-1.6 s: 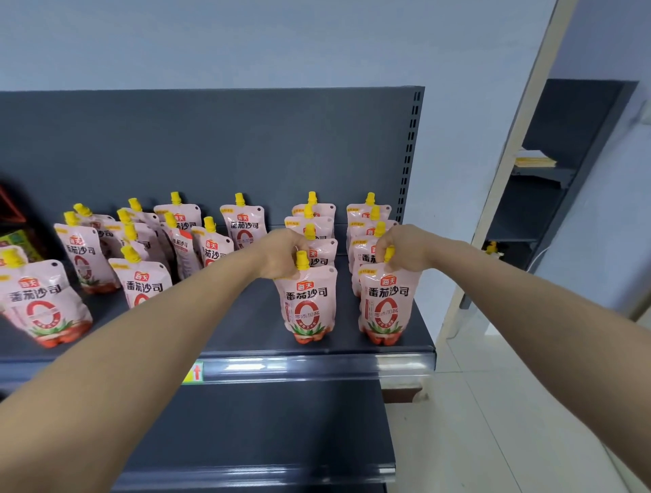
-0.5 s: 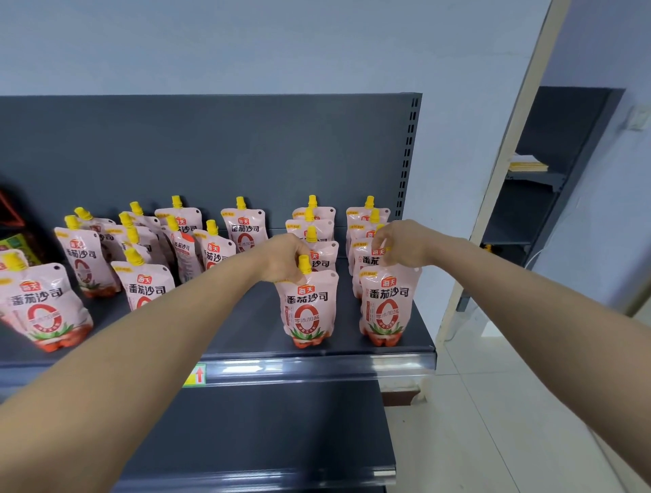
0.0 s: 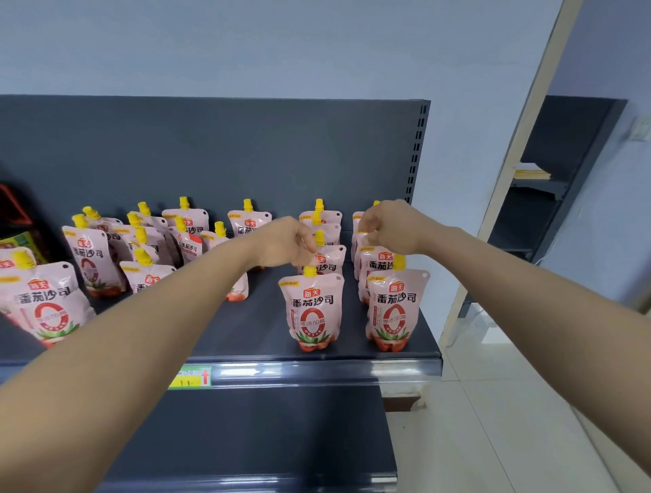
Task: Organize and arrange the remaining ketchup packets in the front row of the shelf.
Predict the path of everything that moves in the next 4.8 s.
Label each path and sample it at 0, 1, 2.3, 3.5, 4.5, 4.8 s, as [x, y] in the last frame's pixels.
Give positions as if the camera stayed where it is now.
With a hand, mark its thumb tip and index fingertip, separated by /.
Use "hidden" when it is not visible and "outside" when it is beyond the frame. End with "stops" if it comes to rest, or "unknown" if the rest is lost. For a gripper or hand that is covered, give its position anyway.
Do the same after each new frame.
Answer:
pink ketchup pouch: [148, 280] [142, 300] [235, 310] stops
pink ketchup pouch: [226, 259] [211, 263] [255, 267] [256, 266] [242, 265] [242, 265]
left hand: [313, 260]/[316, 257] [136, 268]/[155, 253] [232, 279]/[238, 275] [233, 269]/[237, 265] [172, 222]/[187, 219] [199, 221]/[186, 233]
right hand: [366, 234]/[360, 227] [213, 242]/[222, 224] [246, 247]/[242, 241] [243, 248]/[239, 248] [241, 202]/[254, 198] [241, 208]/[249, 201]

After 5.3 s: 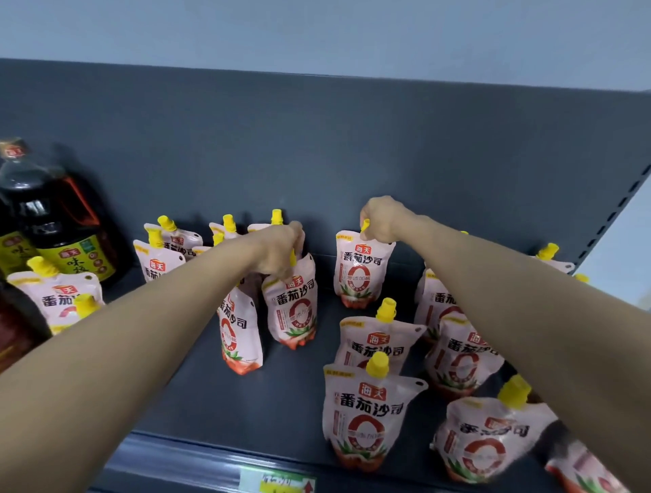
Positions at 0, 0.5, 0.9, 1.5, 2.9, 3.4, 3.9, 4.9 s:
pink ketchup pouch: [293, 302] [310, 297] [366, 292] [369, 294] [361, 297] stops
pink ketchup pouch: [238, 327] [238, 327] [238, 327] [238, 327] [238, 327] [238, 327] [223, 326] [243, 381]
pink ketchup pouch: [273, 233] [273, 233] [273, 233] [273, 233] [273, 233] [273, 233] [259, 256] [274, 311]
left hand: [286, 277]/[296, 252] [300, 264]/[309, 263] [361, 275]/[363, 267] [354, 273]/[362, 268] [323, 233]/[333, 229] [206, 254]/[224, 235] [227, 282]/[237, 280] [237, 333]/[238, 335]
right hand: [364, 237]/[367, 230] [367, 240]/[369, 229] [394, 227]/[393, 224] [390, 240]/[391, 232] [368, 217]/[379, 217] [284, 227]/[293, 218] [270, 226]/[277, 214] [277, 265]/[283, 259]

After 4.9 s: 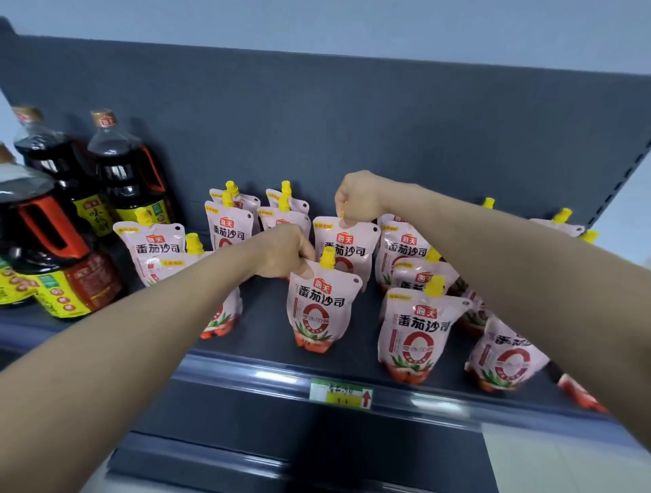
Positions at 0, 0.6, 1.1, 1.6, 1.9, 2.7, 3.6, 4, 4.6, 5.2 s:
pink ketchup pouch: [320, 305] [335, 330] stops
pink ketchup pouch: [347, 249] [349, 272] [348, 270] [347, 269] [341, 272] stops
pink ketchup pouch: [285, 221] [285, 221] [285, 221] [285, 221] [285, 221] [283, 239] [299, 242] [321, 239] [344, 239] [338, 239]
pink ketchup pouch: [289, 202] [289, 202] [289, 202] [289, 202] [289, 202] [287, 200] [334, 216] [343, 208] stops
left hand: [310, 271]/[309, 273] [318, 291]/[326, 287] [318, 293]/[328, 289] [317, 297]/[327, 292] [291, 247]/[301, 245] [258, 216]/[266, 214] [286, 211]/[294, 213] [305, 215]/[309, 219] [329, 221]/[331, 220] [321, 223]/[324, 222]
right hand: [344, 215]/[346, 213] [340, 243]/[338, 243] [337, 253]/[341, 247] [335, 251]/[333, 248] [342, 207]/[341, 213] [295, 207]/[305, 208] [351, 201]/[356, 199] [356, 203]/[363, 205] [366, 189]/[365, 192] [363, 184]/[360, 187]

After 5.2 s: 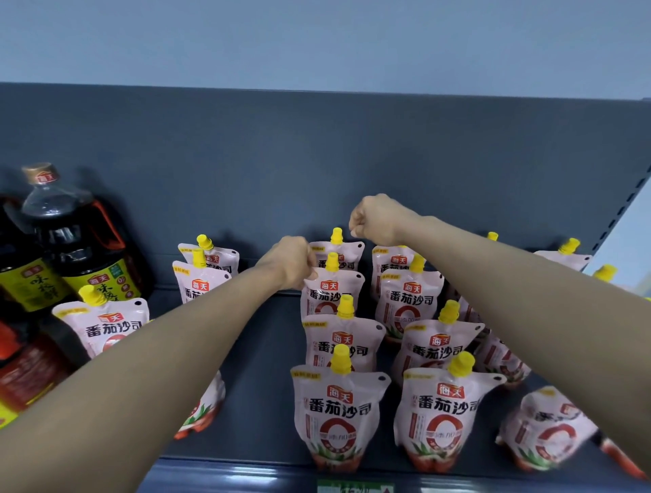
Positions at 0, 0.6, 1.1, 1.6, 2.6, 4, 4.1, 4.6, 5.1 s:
pink ketchup pouch: [338, 418] [338, 418] [338, 418] [338, 418] [338, 418] [315, 406] stops
pink ketchup pouch: [342, 343] [342, 343] [342, 343] [343, 340] [326, 331] [325, 322] stops
pink ketchup pouch: [200, 404] [200, 404] [200, 404] [200, 404] [200, 404] [200, 404] [200, 404] [200, 404] [167, 396]
left hand: [311, 275]/[315, 272] [304, 271]/[311, 270] [299, 271]/[304, 268] [323, 322]/[331, 316] [300, 312]/[304, 312] [286, 364]/[297, 360] [289, 365]/[299, 362] [277, 354]/[289, 341] [149, 334]/[157, 318]
right hand: [356, 228]/[352, 231] [356, 235]/[351, 238] [352, 238]/[348, 241] [353, 249]/[351, 250] [347, 266]/[340, 264] [334, 276]/[327, 274] [335, 275]/[327, 274] [328, 262]/[318, 266] [216, 278]/[215, 274]

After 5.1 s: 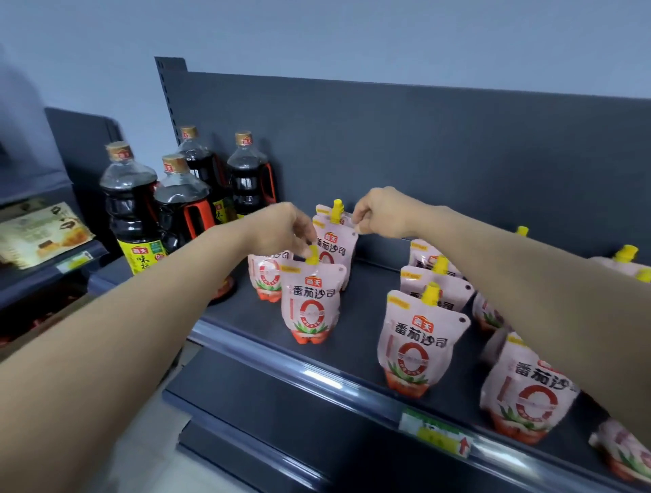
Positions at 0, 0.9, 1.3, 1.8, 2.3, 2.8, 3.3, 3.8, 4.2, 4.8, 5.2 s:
pink ketchup pouch: [310, 301] [282, 295] [300, 297] [326, 306] [319, 309] stops
pink ketchup pouch: [269, 274] [258, 251] [323, 263] [343, 260] [335, 260] stops
pink ketchup pouch: [334, 249] [334, 249] [334, 249] [334, 249] [334, 249] [334, 249] [334, 249] [332, 240] [332, 243] [349, 244] [353, 243]
pink ketchup pouch: [341, 218] [341, 218] [341, 218] [341, 218] [341, 218] [341, 218] [341, 218] [343, 220] [338, 218] [362, 222] [361, 219]
left hand: [311, 253]/[316, 244] [264, 265]/[267, 268] [289, 266]/[292, 270] [315, 274]/[322, 276] [307, 276]/[316, 279] [306, 280]/[316, 281] [313, 226]/[313, 231] [315, 224]/[322, 218] [318, 231]/[317, 228] [332, 230]/[331, 225] [336, 229]/[337, 224]
right hand: [357, 227]/[353, 225] [289, 240]/[293, 241] [339, 252]/[343, 249] [359, 253]/[369, 251] [351, 257]/[358, 253] [350, 259]/[357, 255] [351, 227]/[350, 231] [352, 219]/[358, 211] [350, 220]/[355, 218] [388, 218]/[385, 217] [381, 223]/[385, 220]

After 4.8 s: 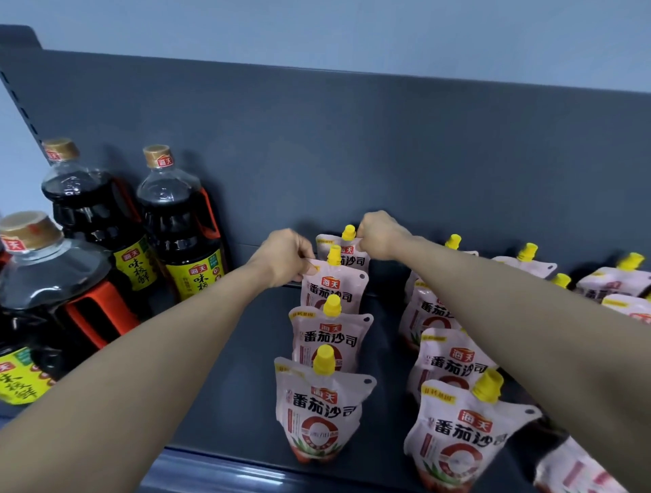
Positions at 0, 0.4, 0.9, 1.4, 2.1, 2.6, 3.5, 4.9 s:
pink ketchup pouch: [463, 437] [463, 437] [463, 437] [463, 437] [463, 437] [463, 437] [470, 456] outside
left hand: [309, 272]/[309, 270] [314, 269]/[317, 266] [315, 271]/[317, 269] [312, 266]/[323, 271] [316, 259]/[320, 251] [325, 288]/[326, 286] [333, 397]/[330, 384] [510, 378]/[513, 356]
right hand: [374, 243]/[374, 246] [367, 252]/[376, 252] [392, 236]/[382, 239] [397, 234]/[380, 237] [391, 244]/[376, 241] [384, 266]/[374, 263] [462, 415]/[454, 413] [614, 395]/[595, 361]

